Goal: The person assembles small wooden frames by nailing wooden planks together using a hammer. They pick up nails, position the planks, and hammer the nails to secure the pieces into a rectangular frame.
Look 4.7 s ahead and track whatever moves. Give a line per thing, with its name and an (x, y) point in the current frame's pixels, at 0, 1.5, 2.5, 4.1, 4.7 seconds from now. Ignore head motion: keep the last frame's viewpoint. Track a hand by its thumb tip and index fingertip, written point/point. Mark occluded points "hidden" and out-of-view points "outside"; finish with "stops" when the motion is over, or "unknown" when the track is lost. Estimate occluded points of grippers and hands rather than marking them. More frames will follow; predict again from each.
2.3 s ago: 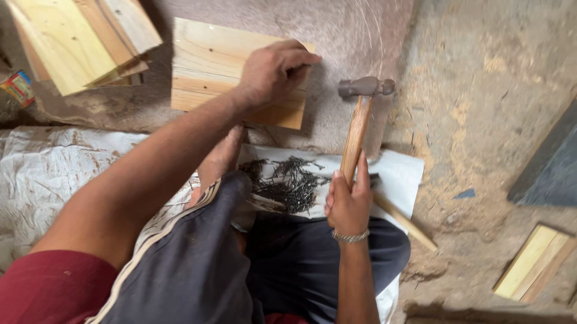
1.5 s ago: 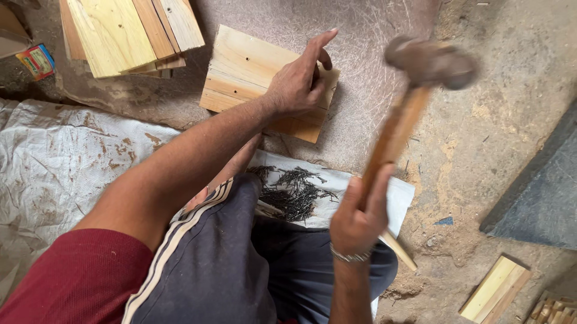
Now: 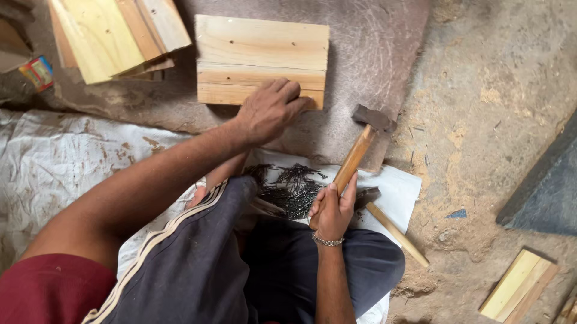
ball-peen hammer with brown wooden handle: (354, 157) (328, 195) (360, 161) hidden (349, 168)
left hand: (298, 111)/(307, 100) (301, 96)/(302, 91) (325, 78)/(330, 77) (314, 61)/(319, 27) (310, 190)/(317, 177)
right hand: (332, 186)/(355, 170) (325, 79)/(327, 85) (348, 174)/(346, 171) (376, 169)/(392, 185) (334, 186)/(335, 183)

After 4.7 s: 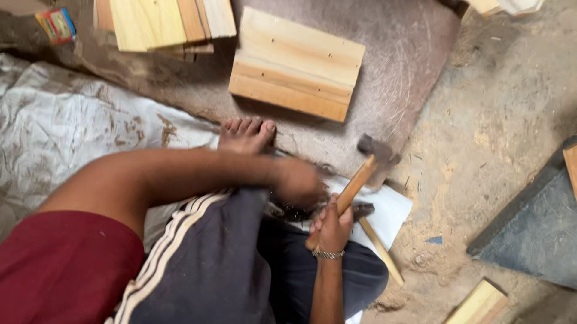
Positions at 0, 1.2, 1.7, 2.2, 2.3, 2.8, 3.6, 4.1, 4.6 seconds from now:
ball-peen hammer with brown wooden handle: (355, 184) (364, 183) (364, 183) (364, 190) (366, 190) (364, 162) (512, 264) (366, 164) (342, 189)
left hand: (308, 199)/(317, 188) (327, 120)/(326, 117) (342, 110)/(347, 106) (342, 109)/(345, 109) (343, 110)/(345, 110) (340, 113)/(361, 67) (336, 91)/(349, 64) (335, 91)/(346, 67) (344, 77)/(353, 45)
right hand: (334, 199)/(334, 196) (342, 111)/(348, 106) (343, 186)/(354, 182) (339, 205)/(336, 191) (339, 202)/(341, 191) (337, 192)/(374, 174) (424, 224)/(459, 216) (337, 191)/(351, 190) (323, 204)/(322, 205)

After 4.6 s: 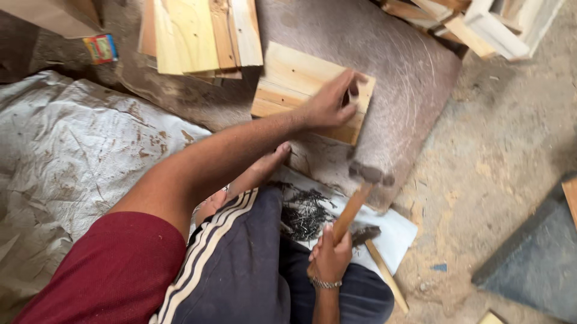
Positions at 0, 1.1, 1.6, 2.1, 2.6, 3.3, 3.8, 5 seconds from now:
ball-peen hammer with brown wooden handle: (352, 209) (362, 204) (396, 185) (391, 172) (385, 174) (408, 197) (350, 201) (348, 206)
shallow wooden box with pale plank base: (312, 93) (332, 93) (335, 97) (336, 97) (355, 104) (377, 109) (377, 104) (366, 67)
left hand: (354, 105)/(363, 78) (342, 112)/(345, 89) (351, 116)/(348, 92) (322, 108)/(335, 77) (321, 107)/(320, 77) (335, 115)/(335, 83) (335, 114)/(332, 85) (324, 70)/(320, 66)
right hand: (330, 224)/(329, 225) (340, 219)/(358, 210) (381, 206)/(414, 186) (361, 202)/(393, 183) (360, 202)/(394, 182) (376, 211)/(411, 191) (327, 220)/(360, 205) (323, 209)/(347, 202)

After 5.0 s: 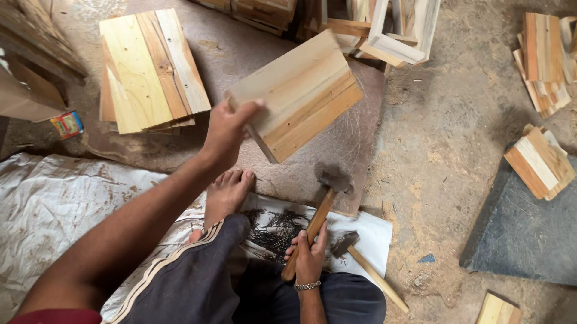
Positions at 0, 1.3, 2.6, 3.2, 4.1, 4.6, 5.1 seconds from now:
ball-peen hammer with brown wooden handle: (318, 220) (318, 215) (314, 218) (314, 216) (317, 221) (334, 226) (331, 228)
shallow wooden box with pale plank base: (296, 96) (313, 102) hidden hidden hidden hidden hidden
open rectangular wooden frame: (406, 16) (406, 16) (406, 16) (401, 10) (293, 135) (296, 136) (298, 137)
left hand: (261, 106)/(261, 103) (273, 143)/(278, 139) unknown
right hand: (302, 231)/(325, 219) (302, 225)/(324, 213) (295, 232)/(314, 221) (293, 231)/(311, 218) (302, 231)/(315, 216) (317, 239)/(329, 229) (317, 236)/(325, 231)

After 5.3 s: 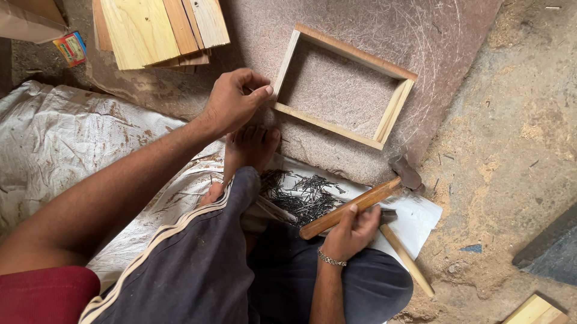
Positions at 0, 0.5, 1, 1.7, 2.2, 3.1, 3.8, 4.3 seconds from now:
ball-peen hammer with brown wooden handle: (362, 202) (352, 209) stops
open rectangular wooden frame: (343, 87) (347, 86) (345, 84) (375, 85) (331, 144) (335, 141) (328, 86) (328, 85)
left hand: (270, 90)/(267, 86) (296, 70)/(285, 48) (296, 70)/(288, 52) (296, 82)/(294, 50) (277, 116)/(266, 98) (280, 105)/(270, 83) (267, 77)/(262, 66) (268, 76)/(266, 54)
right hand: (355, 206)/(375, 201) (395, 131)/(398, 127) (390, 132)/(389, 133) (400, 147)/(411, 137) (401, 191)/(435, 195) (389, 173)/(409, 168) (380, 139)/(387, 128) (373, 142)/(384, 132)

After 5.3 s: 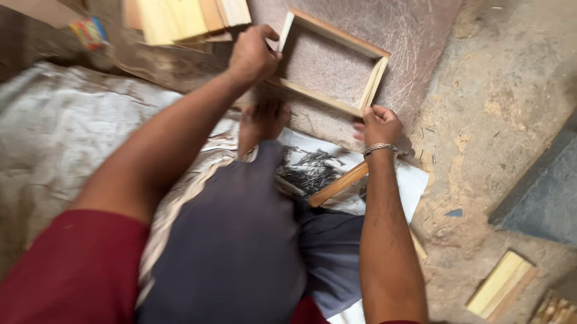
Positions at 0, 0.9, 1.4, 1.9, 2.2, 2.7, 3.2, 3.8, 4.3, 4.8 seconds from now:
yellow, brown and grey plank panel: (191, 13) (191, 13) outside outside (359, 27) (340, 103) (323, 102) (326, 102) (329, 105) (328, 108)
left hand: (281, 54)/(276, 39) (206, 52)/(182, 0) outside outside (262, 30)/(350, 55) (298, 48)/(327, 97) (276, 46)/(297, 77) (278, 53)/(295, 78) (279, 53)/(295, 79) (285, 85)/(296, 86)
right hand: (371, 108)/(376, 106) (337, 187)/(346, 179) (338, 182)/(343, 175) (340, 185)/(345, 177) (388, 147)/(401, 134) (385, 136)/(388, 121) (366, 147)/(368, 136) (371, 150)/(374, 138) (373, 155)/(373, 142) (378, 150)/(370, 139)

